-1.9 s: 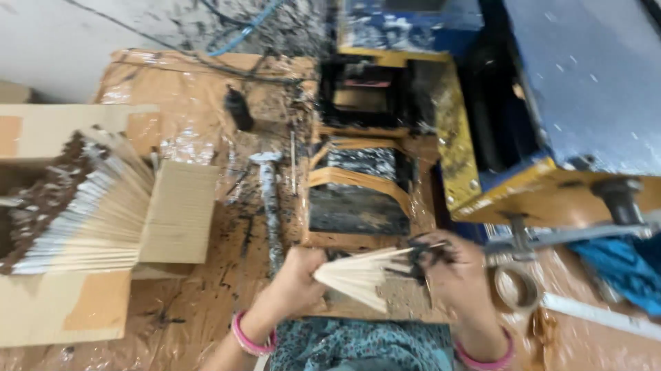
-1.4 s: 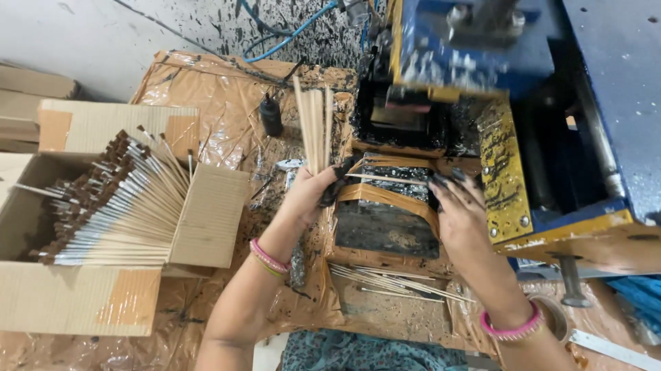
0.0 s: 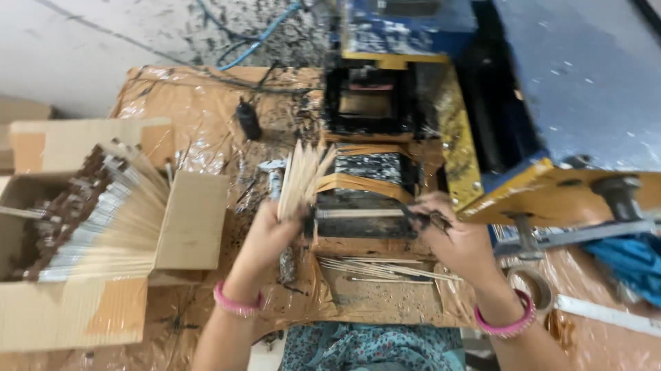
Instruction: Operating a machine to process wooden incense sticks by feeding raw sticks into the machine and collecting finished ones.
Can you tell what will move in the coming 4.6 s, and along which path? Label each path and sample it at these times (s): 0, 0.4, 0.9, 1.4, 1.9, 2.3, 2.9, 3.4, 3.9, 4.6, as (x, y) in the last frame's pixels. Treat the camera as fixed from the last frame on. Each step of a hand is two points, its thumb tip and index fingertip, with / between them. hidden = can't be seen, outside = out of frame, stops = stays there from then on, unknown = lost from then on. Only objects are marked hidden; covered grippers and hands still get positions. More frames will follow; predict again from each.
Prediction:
small bundle of wooden brush sticks: (302, 183) (269, 127) (254, 164) (353, 253) (277, 121) (278, 143) (335, 302) (281, 123) (270, 130) (287, 167)
single wooden brush stick: (362, 213) (346, 164) (396, 174) hidden hidden hidden hidden hidden hidden hidden
single wooden brush stick: hidden hidden hidden (388, 251) (346, 160) (351, 166) hidden hidden hidden hidden
single wooden brush stick: hidden hidden hidden hidden hidden hidden (366, 264) (349, 163) (354, 164) hidden
left hand: (299, 220)/(310, 221) (300, 160)/(302, 164) (285, 195)/(289, 202) (330, 267)/(331, 269) (298, 157)/(301, 167) (296, 177)/(300, 189) (337, 289)/(331, 271) (306, 160)/(305, 165) (289, 164)/(297, 166) (276, 216)/(281, 218)
right hand: (422, 217)/(421, 202) (408, 188)/(392, 163) (448, 204)/(441, 191) (424, 251)/(422, 241) (405, 181)/(390, 157) (405, 181)/(398, 173) (405, 262)/(399, 237) (404, 179)/(386, 160) (425, 186)/(416, 177) (404, 207)/(394, 195)

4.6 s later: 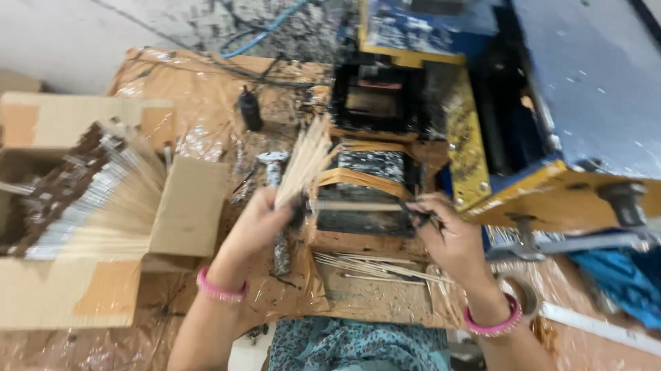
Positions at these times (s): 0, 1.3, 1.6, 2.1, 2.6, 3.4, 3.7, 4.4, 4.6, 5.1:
small bundle of wooden brush sticks: (306, 165) (341, 292) (290, 164) (305, 124) (205, 244) (292, 113) (299, 117) (346, 283) (322, 182) (306, 114)
single wooden brush stick: hidden hidden (361, 196) (347, 166) hidden hidden hidden hidden hidden hidden
single wooden brush stick: hidden hidden hidden hidden hidden (362, 162) (345, 163) hidden hidden hidden
single wooden brush stick: hidden hidden hidden hidden hidden hidden hidden (374, 263) (363, 211) (342, 161)
left hand: (290, 212)/(294, 214) (328, 298)/(330, 284) (294, 197)/(299, 203) (328, 156)/(329, 163) (235, 265)/(243, 250) (316, 150)/(319, 157) (322, 153)/(325, 163) (320, 280)/(318, 276) (305, 214)/(309, 220) (321, 150)/(324, 165)
right hand: (419, 216)/(410, 203) (430, 282)/(429, 268) (418, 209)/(411, 194) (430, 195)/(422, 184) (521, 248)/(528, 238) (421, 183)/(407, 167) (421, 191)/(420, 188) (409, 263)/(409, 244) (419, 222)/(413, 207) (414, 185)/(407, 166)

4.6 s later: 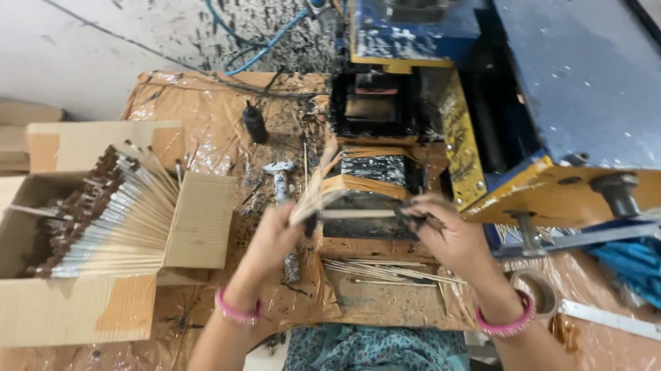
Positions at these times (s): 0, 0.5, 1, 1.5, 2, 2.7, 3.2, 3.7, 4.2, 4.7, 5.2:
small bundle of wooden brush sticks: (316, 188) (293, 120) (247, 199) (309, 176) (282, 124) (232, 267) (286, 120) (292, 126) (318, 222) (264, 127) (284, 127)
single wooden brush stick: (359, 213) (334, 164) hidden hidden hidden hidden hidden hidden hidden hidden hidden
single wooden brush stick: hidden hidden hidden (361, 210) (339, 165) hidden hidden hidden hidden hidden hidden
left hand: (302, 221)/(306, 227) (312, 155)/(317, 170) (257, 226)/(260, 227) (299, 212)/(302, 218) (302, 158)/(307, 168) (253, 285)/(255, 284) (290, 161)/(295, 171) (303, 155)/(307, 161) (300, 254)/(305, 259) (286, 154)/(291, 165) (307, 154)/(307, 164)
right hand: (417, 220)/(409, 205) (408, 182)/(400, 164) (521, 233)/(527, 240) (427, 223)/(420, 206) (409, 183)/(398, 164) (484, 261)/(488, 239) (402, 180)/(387, 168) (413, 182)/(410, 182) (509, 243)/(521, 237) (392, 177)/(377, 165) (413, 183)/(416, 183)

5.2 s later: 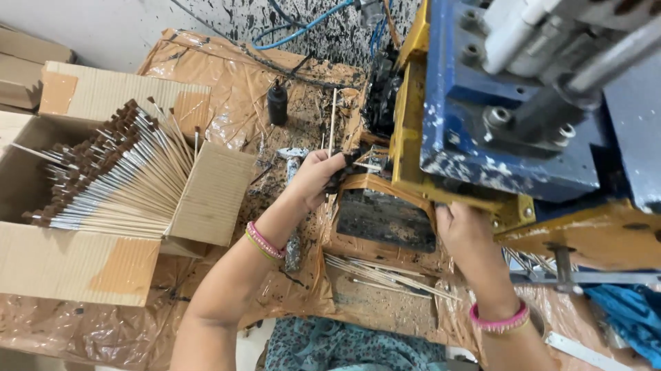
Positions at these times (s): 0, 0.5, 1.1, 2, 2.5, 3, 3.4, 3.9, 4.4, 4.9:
large bundle of wooden brush sticks: hidden hidden hidden hidden (145, 137) (200, 209) (291, 281) (292, 126) (318, 109) (270, 146)
single wooden brush stick: hidden hidden hidden hidden hidden hidden (336, 245) (379, 181) (369, 165) (421, 190)
left hand: (348, 156)/(347, 165) (305, 227)/(314, 229) (341, 142)/(340, 157) (159, 166)/(166, 155) (140, 167)/(139, 156) (220, 260)/(212, 233) (306, 284)/(300, 278) (316, 183)/(321, 167) (337, 162)/(342, 145) (296, 187)/(298, 171)
right hand: (444, 207)/(445, 207) (558, 292)/(569, 276) (445, 191)/(430, 173) unknown

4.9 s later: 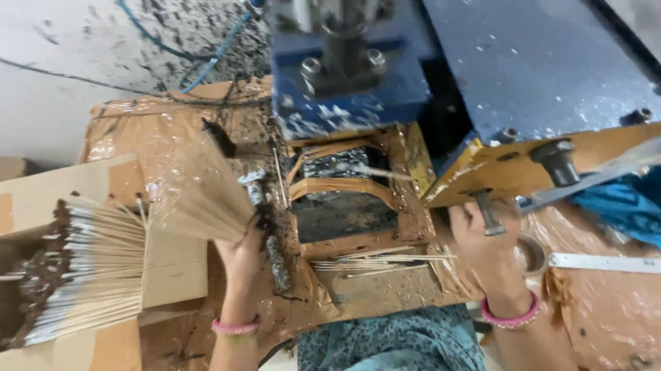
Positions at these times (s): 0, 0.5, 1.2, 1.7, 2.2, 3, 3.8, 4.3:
large bundle of wooden brush sticks: (212, 196) (286, 219) (238, 140) (214, 248) (223, 161) (223, 159) (218, 141) (239, 135)
single wooden brush stick: hidden (364, 237) (306, 173) hidden hidden hidden hidden hidden
single wooden brush stick: hidden hidden hidden hidden (324, 193) (342, 177) hidden hidden
left hand: (254, 224)/(251, 207) (305, 262)/(314, 246) (276, 184)/(274, 167) (261, 263)/(260, 255) (265, 215)/(270, 198) (266, 202)/(264, 193) (263, 188)/(261, 174) (278, 181)/(274, 160)
right hand: (465, 201)/(469, 209) (410, 230)/(404, 219) (393, 181)/(388, 173) (511, 217)/(515, 209) (388, 202)/(373, 190) (423, 191)/(416, 181) (376, 183)/(358, 175) (396, 181)/(393, 178)

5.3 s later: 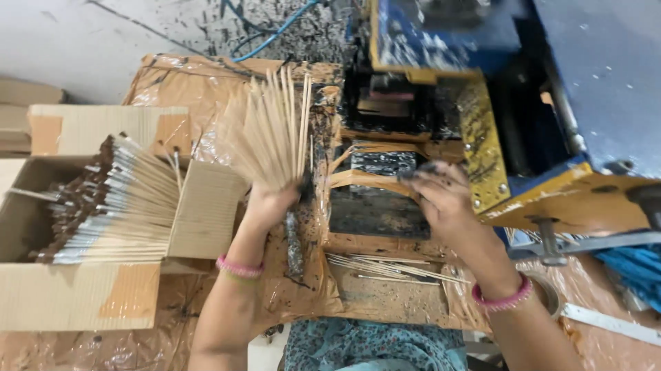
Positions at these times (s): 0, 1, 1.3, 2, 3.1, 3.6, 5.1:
large bundle of wooden brush sticks: (268, 136) (248, 204) (362, 252) (342, 283) (290, 100) (298, 109) (286, 111)
single wooden brush stick: hidden hidden (412, 254) (390, 271) (365, 154) (360, 155) hidden
left hand: (296, 192)/(301, 176) (285, 236)/(289, 226) (344, 274)/(338, 276) (327, 313)/(323, 299) (314, 148)/(318, 136) (320, 155)/(320, 139) (309, 166)/(311, 143)
right hand: (423, 199)/(415, 184) (535, 244)/(541, 236) (446, 255)/(445, 238) (398, 277)/(392, 258) (424, 176)/(410, 154) (430, 178)/(415, 157) (425, 190)/(423, 190)

